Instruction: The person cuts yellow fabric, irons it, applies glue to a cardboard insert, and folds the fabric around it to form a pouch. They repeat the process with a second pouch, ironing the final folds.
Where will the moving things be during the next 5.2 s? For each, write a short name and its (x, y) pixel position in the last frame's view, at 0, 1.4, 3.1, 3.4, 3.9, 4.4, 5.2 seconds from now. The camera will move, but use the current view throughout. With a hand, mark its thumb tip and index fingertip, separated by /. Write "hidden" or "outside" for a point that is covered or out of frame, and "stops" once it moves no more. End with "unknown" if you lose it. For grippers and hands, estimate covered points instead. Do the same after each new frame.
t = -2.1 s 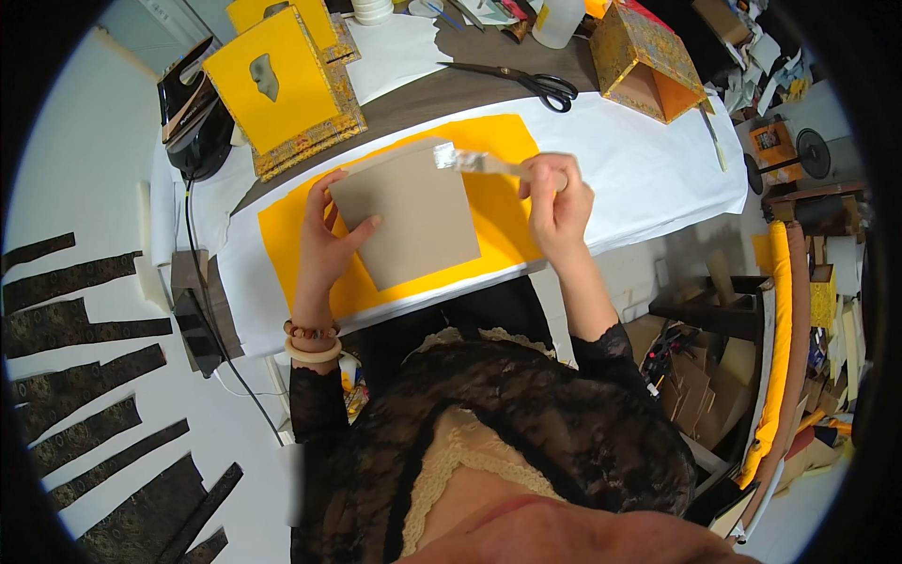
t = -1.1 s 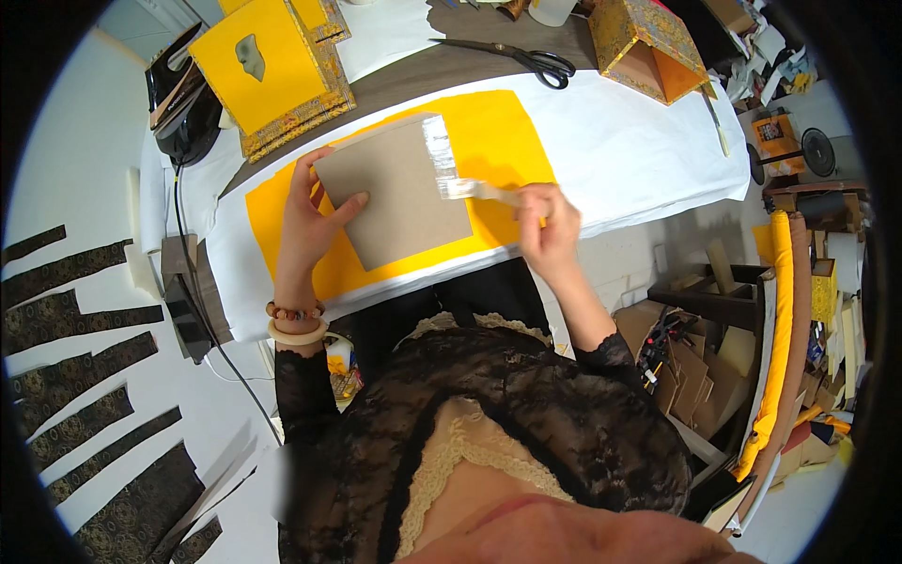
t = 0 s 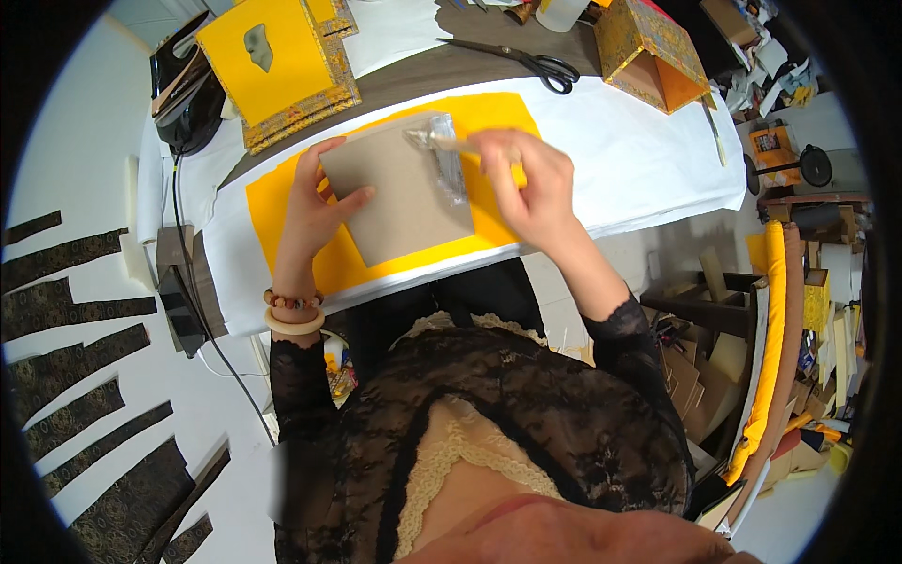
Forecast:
wooden-handled glue brush: (459, 147) (500, 189) (494, 237) (492, 246) (488, 258) (520, 245) (484, 251)
right hand: (482, 148)/(484, 149) (526, 193)/(521, 189) (518, 233)/(514, 234) (511, 242)/(511, 241) (507, 258)/(507, 261) (518, 250)/(528, 245) (497, 250)/(499, 251)

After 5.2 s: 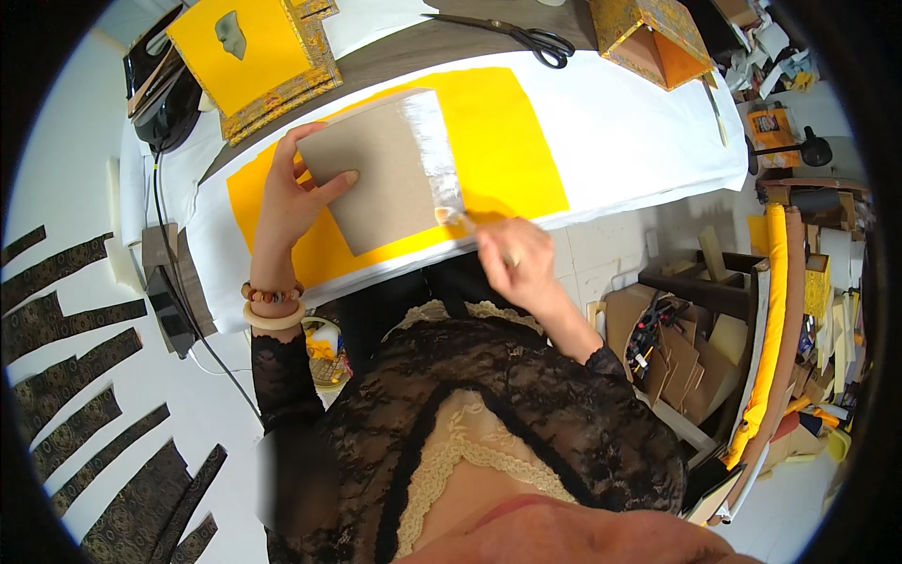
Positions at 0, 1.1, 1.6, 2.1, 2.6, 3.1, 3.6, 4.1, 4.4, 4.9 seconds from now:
wooden-handled glue brush: (476, 234) (535, 98) outside outside outside (429, 32) (363, 143) (386, 138) (392, 173) (348, 140)
left hand: (354, 175)/(331, 131) (353, 180)/(328, 131) (362, 185)/(335, 135) (365, 189)/(337, 139) (371, 180)/(338, 124) (359, 179)/(318, 123) (353, 189)/(330, 121) (352, 189)/(332, 124) (345, 132)/(338, 91) (367, 115)/(349, 108)
right hand: (490, 233)/(492, 234) (553, 95)/(557, 95) outside outside unknown

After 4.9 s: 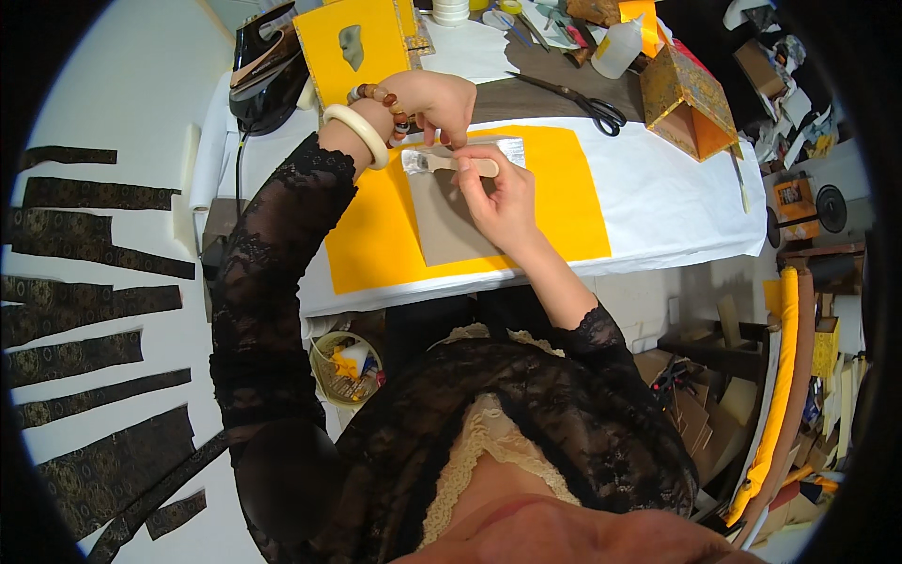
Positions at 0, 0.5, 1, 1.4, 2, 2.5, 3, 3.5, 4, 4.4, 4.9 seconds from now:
wooden-handled glue brush: (448, 164) (477, 182) (466, 208) (478, 208) (439, 244) (458, 262) (444, 261) (470, 258) (479, 266) (460, 269) (468, 268)
right hand: (463, 165)/(462, 161) (477, 191)/(477, 184) (477, 216)/(476, 209) (483, 216)/(483, 207) (461, 276)/(445, 267) (470, 267)/(453, 256) (460, 278)/(450, 270) (480, 265)/(475, 258) (485, 267)/(486, 260) (478, 266)/(478, 263) (477, 275)/(475, 270)

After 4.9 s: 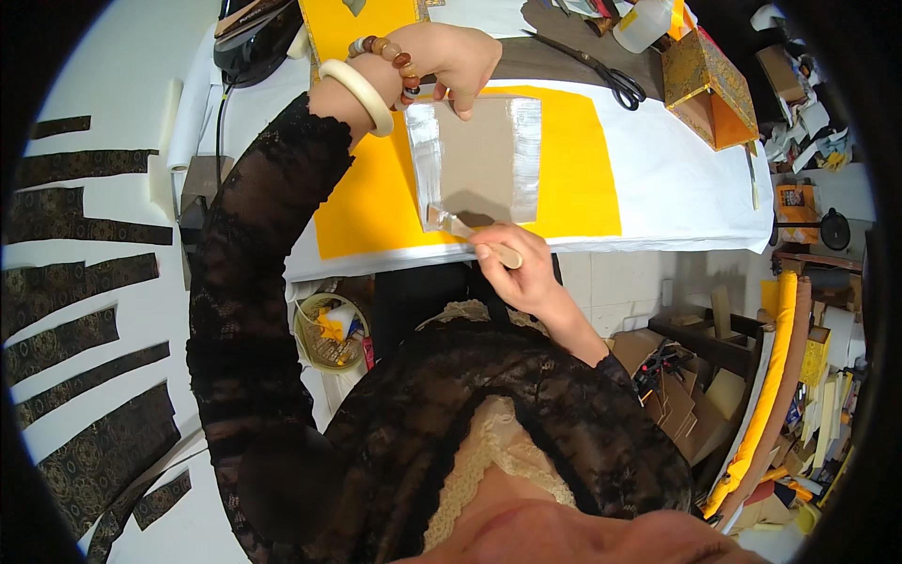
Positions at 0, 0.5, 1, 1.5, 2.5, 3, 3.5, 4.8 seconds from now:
wooden-handled glue brush: (471, 235) (481, 237) (474, 235) (478, 207) (475, 149) (446, 148) (448, 239) outside
right hand: (480, 244)/(478, 239) (477, 253)/(476, 248) (484, 248)/(482, 244) (485, 219)/(482, 215) (465, 160)/(462, 151) (458, 167)/(448, 148) (464, 255)/(450, 241) (613, 101)/(610, 97)

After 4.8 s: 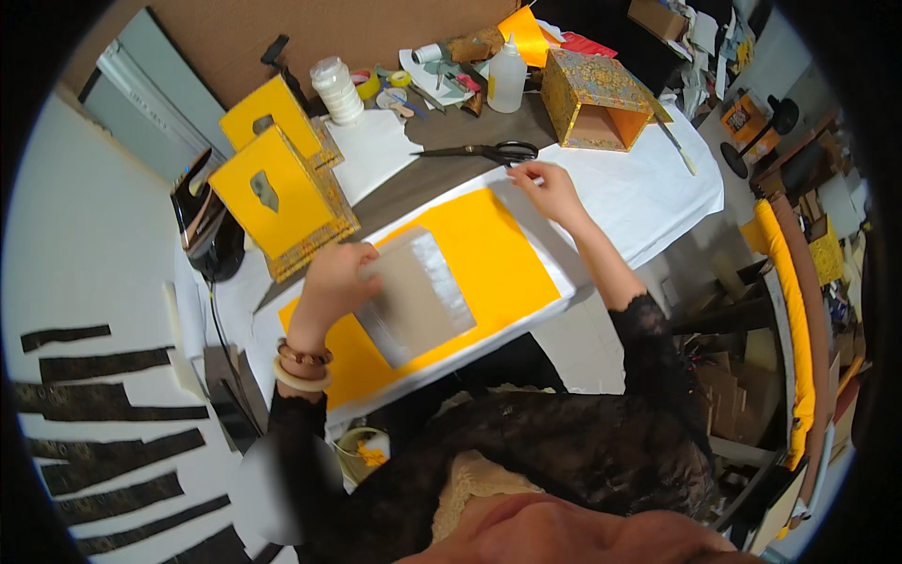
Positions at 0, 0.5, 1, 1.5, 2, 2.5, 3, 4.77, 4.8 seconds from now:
grey cardboard insert: (410, 296) (414, 295) (415, 294) (409, 301) (401, 297) (398, 298) (395, 300) (394, 309) (394, 309)
yellow fabric sheet: (423, 296) (412, 290) (405, 301) (396, 311) (408, 299) (416, 303) (412, 296) stops
left hand: (376, 276)/(373, 260) (401, 278)/(385, 243) (403, 280)/(389, 247) (405, 279)/(389, 236) (400, 285)/(395, 213) (401, 282)/(384, 227) (390, 284)/(421, 246) (382, 282)/(413, 238) (382, 283)/(413, 239)
right hand: (509, 175)/(508, 171) (498, 228)/(508, 217) (471, 223)/(477, 199) (408, 253)/(407, 235) (431, 308)/(412, 291) (429, 243)/(416, 232) (386, 237)/(383, 227) (434, 335)/(435, 325) (435, 335)/(437, 325)

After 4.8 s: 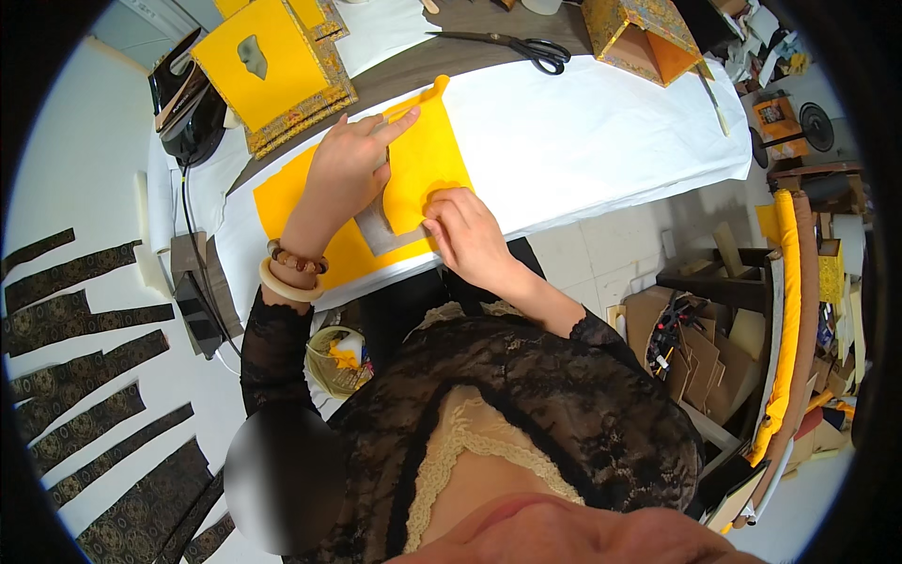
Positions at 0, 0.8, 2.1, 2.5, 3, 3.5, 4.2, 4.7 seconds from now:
grey cardboard insert: (385, 192) (383, 196) (385, 183) (385, 183) (382, 188) (371, 196) (333, 214) (314, 206)
yellow fabric sheet: (402, 183) (400, 187) (394, 187) (394, 187) (396, 184) (386, 176) (324, 199) (320, 195)
left hand: (375, 160)/(418, 113) (371, 162)/(416, 111) (281, 231)/(255, 229) (380, 142)/(356, 122) (356, 142)/(347, 137) (317, 164)/(324, 153) (246, 227)/(245, 212) (320, 272)/(283, 242)
right hand: (429, 225)/(433, 214) (421, 258)/(423, 252) (465, 110)/(459, 100) (471, 111)/(461, 111) (464, 171)/(456, 149) (433, 152)/(413, 140) (346, 192)/(322, 178) (336, 208)/(312, 186)

